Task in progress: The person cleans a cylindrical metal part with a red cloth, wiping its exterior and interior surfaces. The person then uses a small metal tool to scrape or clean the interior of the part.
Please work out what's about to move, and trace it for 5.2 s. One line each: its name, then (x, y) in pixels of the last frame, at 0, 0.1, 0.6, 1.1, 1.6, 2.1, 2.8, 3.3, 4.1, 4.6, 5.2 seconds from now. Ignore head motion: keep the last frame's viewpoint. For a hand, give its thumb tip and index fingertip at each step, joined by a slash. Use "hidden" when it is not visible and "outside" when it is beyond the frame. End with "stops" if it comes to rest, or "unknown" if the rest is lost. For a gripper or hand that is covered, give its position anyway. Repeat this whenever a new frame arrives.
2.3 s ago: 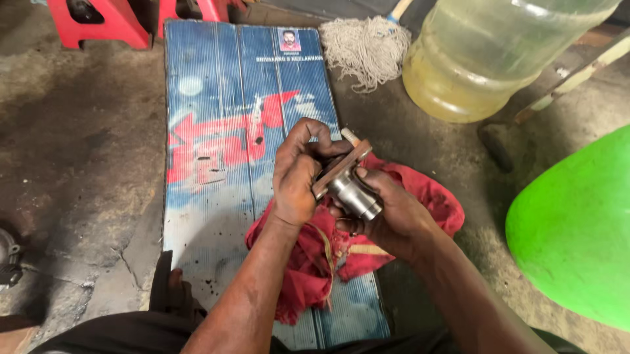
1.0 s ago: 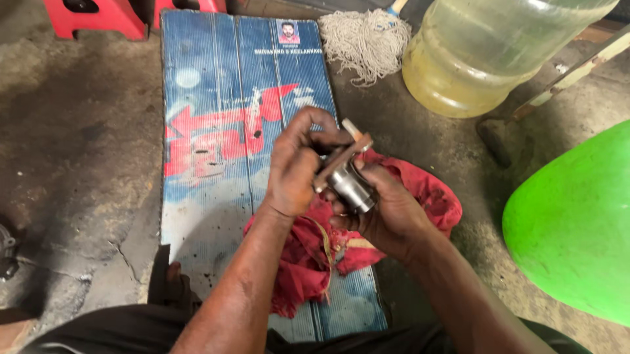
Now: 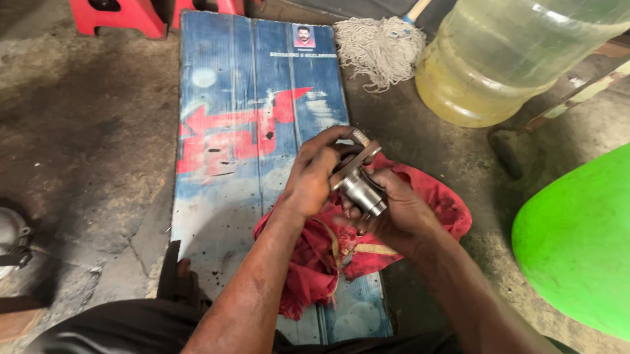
flanged cylindrical metal hub: (359, 180) (359, 186) (355, 168) (353, 166) (357, 178) (361, 186) (363, 171) (369, 175) (373, 184) (360, 172) (352, 180)
blue-black piece of sandpaper: hidden hidden (359, 191) (362, 184) hidden hidden (373, 190) hidden hidden (376, 187) (370, 191)
left hand: (333, 156)/(358, 137) (330, 156)/(355, 136) (329, 150)/(351, 130) (326, 153)/(354, 131) (326, 158)/(355, 127) (327, 165)/(358, 132) (332, 163)/(358, 135) (350, 158)/(373, 124) (358, 150)/(379, 150) (337, 136)/(367, 151) (329, 134)/(361, 149)
right hand: (358, 181)/(348, 183) (360, 183)/(354, 182) (349, 186)/(356, 172) (350, 185)/(354, 173) (361, 175)/(346, 173) (368, 171)/(345, 181) (360, 186)/(360, 181) (386, 174)/(373, 176) (363, 188)/(358, 178) (356, 192)/(358, 182) (358, 185)/(359, 188)

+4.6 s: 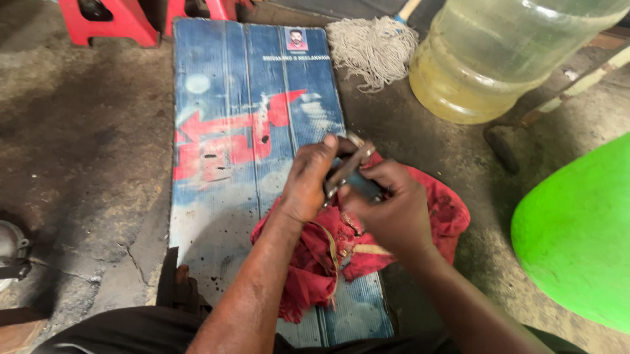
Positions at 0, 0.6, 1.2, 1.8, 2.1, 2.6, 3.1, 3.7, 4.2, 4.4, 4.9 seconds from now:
flanged cylindrical metal hub: (352, 171) (344, 179) (328, 163) (293, 148) (295, 150) (303, 150) (316, 151) (358, 184) (321, 164) (321, 167) (348, 169)
red cloth: (346, 244) (346, 244) (346, 244) (346, 244) (346, 244) (356, 225) (357, 206) (369, 257) (348, 252) (337, 256) (355, 253)
blue-black piece of sandpaper: (364, 186) (358, 190) (350, 195) (367, 217) (311, 317) stops
left hand: (327, 136)/(359, 150) (319, 134)/(353, 148) (301, 124)/(343, 140) (250, 111)/(296, 120) (243, 117)/(291, 117) (255, 122)/(291, 121) (291, 130)/(313, 142) (336, 163)/(356, 163) (277, 141)/(312, 137) (280, 138)/(316, 139) (323, 157)/(346, 137)
right hand: (350, 191)/(351, 182) (351, 184)/(353, 187) (338, 203)/(349, 188) (332, 233)/(338, 227) (349, 236)/(362, 217) (349, 182)/(365, 185) (351, 195)/(350, 185) (345, 218)/(346, 213) (370, 186)/(357, 162) (362, 191)/(363, 165) (377, 176)/(372, 180)

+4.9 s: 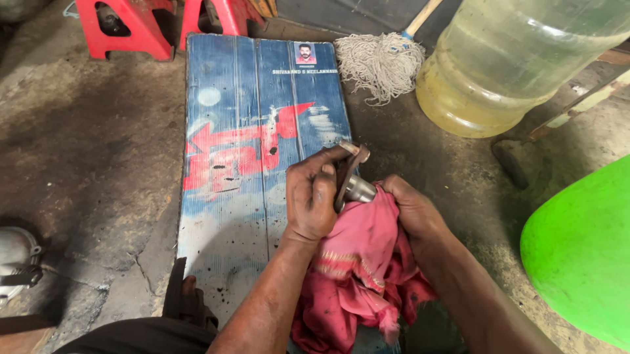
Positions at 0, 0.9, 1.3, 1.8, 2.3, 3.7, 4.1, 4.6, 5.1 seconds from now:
flanged cylindrical metal hub: (353, 181) (337, 178) (344, 177) (324, 163) (329, 161) (281, 142) (290, 136) (329, 173) (355, 177)
red cloth: (359, 265) (348, 280) (354, 272) (363, 260) (355, 272) (452, 188) (427, 258) stops
small flat metal blade: hidden hidden hidden hidden hidden (335, 184) (335, 184) (356, 202) (390, 186)
left hand: (329, 169)/(351, 149) (333, 156)/(337, 132) (340, 188)/(359, 154) (301, 171)/(314, 121) (310, 163)/(309, 122) (233, 128)/(256, 102) (237, 122)/(267, 98) (274, 133)/(321, 127) (293, 152)/(357, 145)
right hand: (382, 187)/(377, 191) (367, 201)/(374, 193) (382, 186)/(379, 185) (403, 165)/(402, 157) (369, 193)/(368, 170) (497, 208)/(515, 166) (389, 233)/(387, 193) (361, 205)/(360, 199) (388, 198)/(381, 187)

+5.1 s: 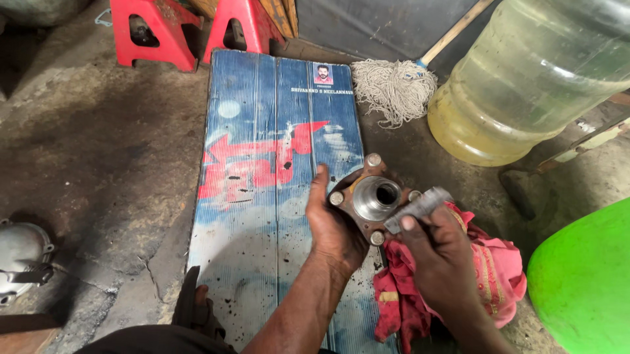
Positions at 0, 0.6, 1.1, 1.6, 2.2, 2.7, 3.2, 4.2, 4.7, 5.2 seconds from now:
flanged cylindrical metal hub: (375, 198) (362, 196) (355, 187) (357, 183) (394, 189) (357, 202) (344, 194) stops
small flat metal blade: (417, 209) (433, 213) (368, 225) (381, 216) hidden hidden (379, 209) (369, 204) (370, 201) (366, 221)
left hand: (317, 169)/(378, 166) (298, 172)/(360, 151) (319, 176)/(346, 146) (322, 174)/(341, 151) (376, 191)/(382, 149) (309, 173)/(355, 154) (294, 171)/(332, 148) (295, 175)/(333, 154) (290, 171)/(337, 151) (293, 172)/(340, 151)
right hand: (406, 220)/(400, 209) (426, 221)/(426, 216) (373, 234)/(378, 216) (385, 221)/(392, 217) (411, 207)/(399, 211) (419, 187)/(413, 190) (387, 205)/(386, 211) (372, 209)/(372, 204) (372, 211)/(369, 209) (374, 226)/(374, 227)

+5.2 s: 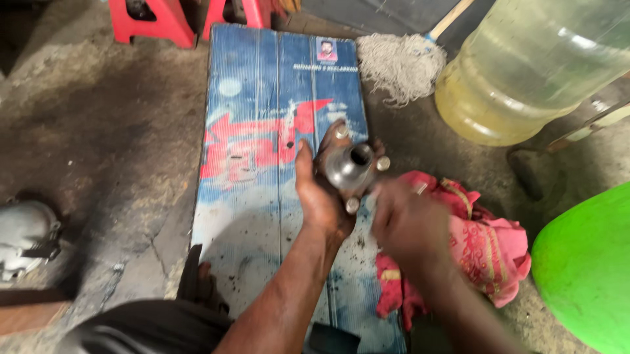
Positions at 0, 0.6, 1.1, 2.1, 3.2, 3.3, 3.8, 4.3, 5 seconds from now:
flanged cylindrical metal hub: (349, 167) (346, 166) (318, 142) (340, 163) (344, 166) (338, 170) (343, 164) (344, 164) (343, 170)
blue-black piece of sandpaper: (333, 339) (333, 339) (333, 339) (374, 183) (377, 183) (362, 194) (390, 179) (381, 188) (373, 199)
small flat metal blade: (372, 197) (364, 225) (358, 244) (363, 257) stops
left hand: (297, 149)/(344, 127) (293, 145)/(340, 122) (267, 131)/(310, 101) (287, 140)/(337, 124) (295, 141)/(339, 129) (288, 145)/(336, 129) (294, 143)/(338, 128) (292, 143)/(342, 130) (289, 141)/(343, 124)
right hand: (378, 204)/(379, 205) (379, 200)/(377, 202) (362, 246)/(359, 235) (364, 210)/(361, 177) (373, 203)/(358, 176) (365, 208)/(350, 179) (379, 215)/(365, 197) (379, 204)/(366, 185) (377, 211)/(363, 191)

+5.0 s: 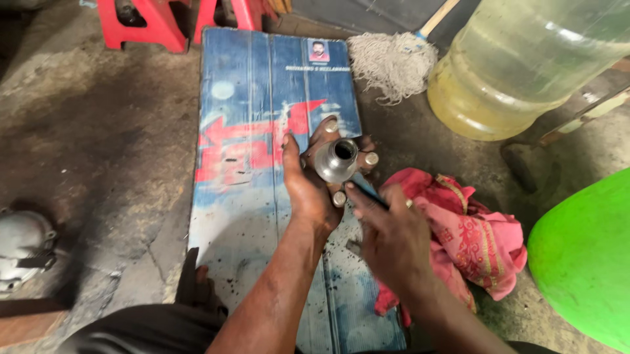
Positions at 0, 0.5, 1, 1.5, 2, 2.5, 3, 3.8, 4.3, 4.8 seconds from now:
flanged cylindrical metal hub: (338, 162) (332, 155) (333, 155) (333, 165) (333, 160) (330, 146) (358, 187) (346, 199) (351, 198) (352, 196)
blue-black piece of sandpaper: (366, 189) (372, 174) (380, 157) (355, 189) (361, 175) (401, 144) (400, 176) hidden hidden hidden
left hand: (283, 135)/(337, 116) (279, 136)/(335, 122) (291, 152)/(343, 136) (295, 154)/(342, 140) (297, 155)/(342, 145) (289, 138)/(353, 131) (333, 182)/(373, 201) (345, 230)/(346, 192) stops
right hand: (372, 202)/(358, 183) (372, 200)/(360, 183) (358, 186)/(353, 155) (365, 204)/(364, 184) (357, 197)/(350, 167) (399, 184)/(393, 155) (383, 173)/(377, 165) (393, 184)/(387, 168) (368, 215)/(356, 201) (377, 215)/(371, 212)

